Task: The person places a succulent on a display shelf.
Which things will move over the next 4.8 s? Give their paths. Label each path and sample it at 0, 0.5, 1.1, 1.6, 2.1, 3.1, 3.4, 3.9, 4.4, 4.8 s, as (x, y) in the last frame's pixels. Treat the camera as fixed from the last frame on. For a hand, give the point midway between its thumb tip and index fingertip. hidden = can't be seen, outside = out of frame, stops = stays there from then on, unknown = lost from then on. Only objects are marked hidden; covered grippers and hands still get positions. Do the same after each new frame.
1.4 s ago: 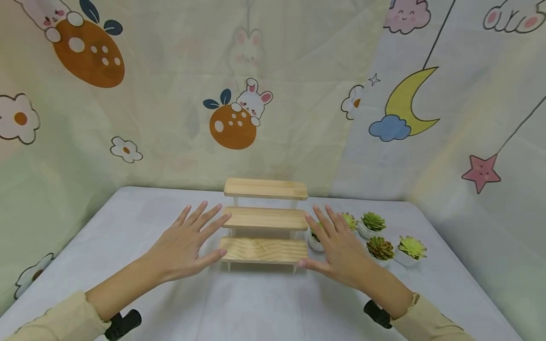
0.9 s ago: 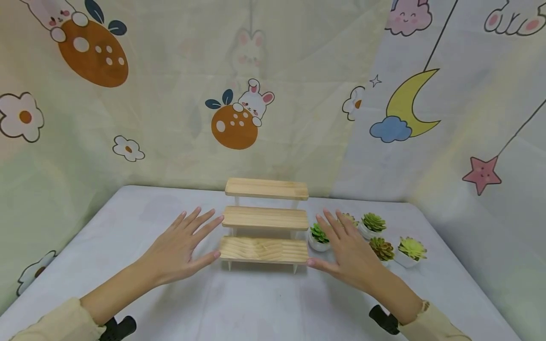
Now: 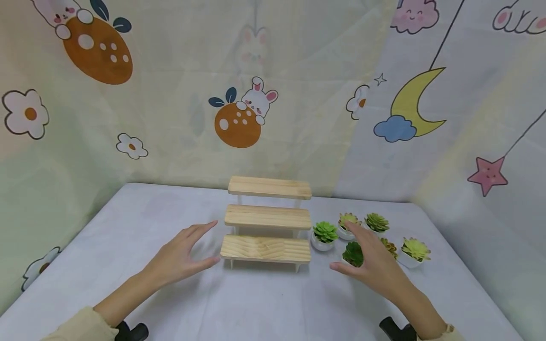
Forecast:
dark green succulent in square white pot: (352, 255) (352, 255) (352, 255) (352, 255) (354, 257) (353, 258) (352, 258) (349, 258) (345, 255) (338, 252)
left hand: (219, 240) (223, 242) (229, 242) stops
right hand: (341, 245) (354, 248) (361, 251) (360, 257) (361, 257) (363, 264) (361, 263) (360, 261) (356, 258) (349, 254)

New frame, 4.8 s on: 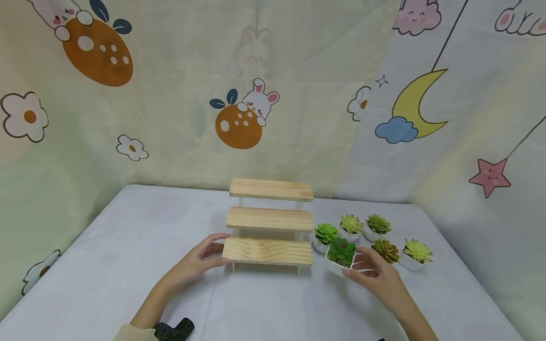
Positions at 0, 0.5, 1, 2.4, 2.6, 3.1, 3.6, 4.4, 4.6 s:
dark green succulent in square white pot: (340, 256) (315, 244) (285, 243) (253, 241) stops
right hand: (351, 258) (324, 247) (294, 245) (261, 241) (261, 241) (262, 243) (274, 238) (319, 223) (330, 220)

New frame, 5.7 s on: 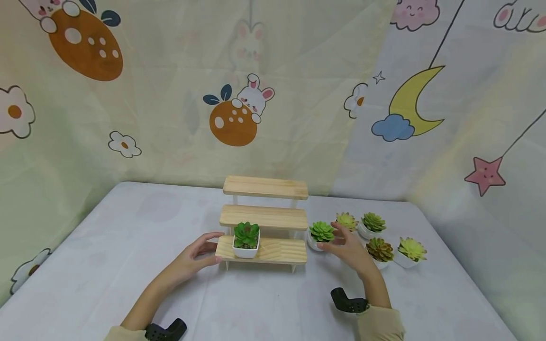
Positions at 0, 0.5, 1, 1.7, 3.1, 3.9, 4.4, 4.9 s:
bright green succulent in round white pot: (321, 236) (320, 235) (320, 236) (320, 236) (322, 236) (331, 226) (325, 227) (313, 229)
right hand: (328, 234) (327, 241) (325, 243) (323, 243) (327, 241) (336, 233) (327, 237) (315, 236)

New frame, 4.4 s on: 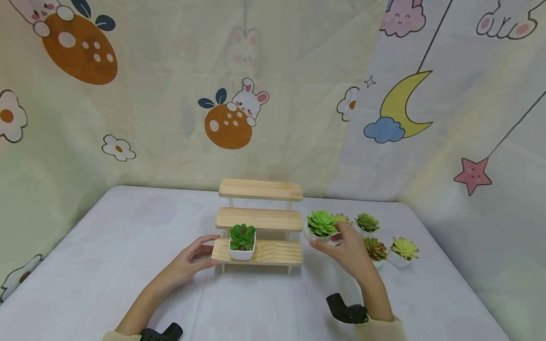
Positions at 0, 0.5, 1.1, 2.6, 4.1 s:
bright green succulent in round white pot: (320, 227) (308, 230) (282, 240) (276, 244) (276, 244)
right hand: (322, 237) (310, 237) (285, 247) (318, 235) (381, 255)

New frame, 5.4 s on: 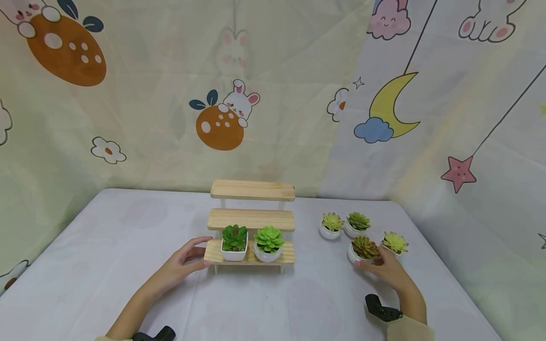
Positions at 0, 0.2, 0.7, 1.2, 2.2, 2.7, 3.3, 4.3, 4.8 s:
reddish-brown succulent in round white pot: (363, 251) (363, 251) (362, 247) (352, 235) (306, 215) (278, 207) (249, 203) (237, 206) (238, 207)
right hand: (368, 255) (369, 256) (370, 251) (357, 241) (305, 220) (275, 213) (247, 211) (238, 216) (240, 211)

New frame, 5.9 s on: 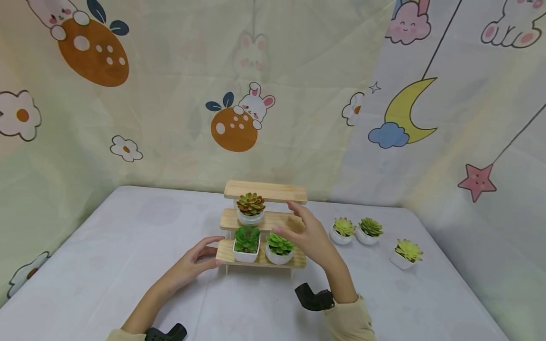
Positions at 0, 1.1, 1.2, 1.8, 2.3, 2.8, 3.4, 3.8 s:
right hand: (281, 214) (343, 218) (345, 219) (347, 226) (348, 231) (347, 235) (341, 238) (341, 239)

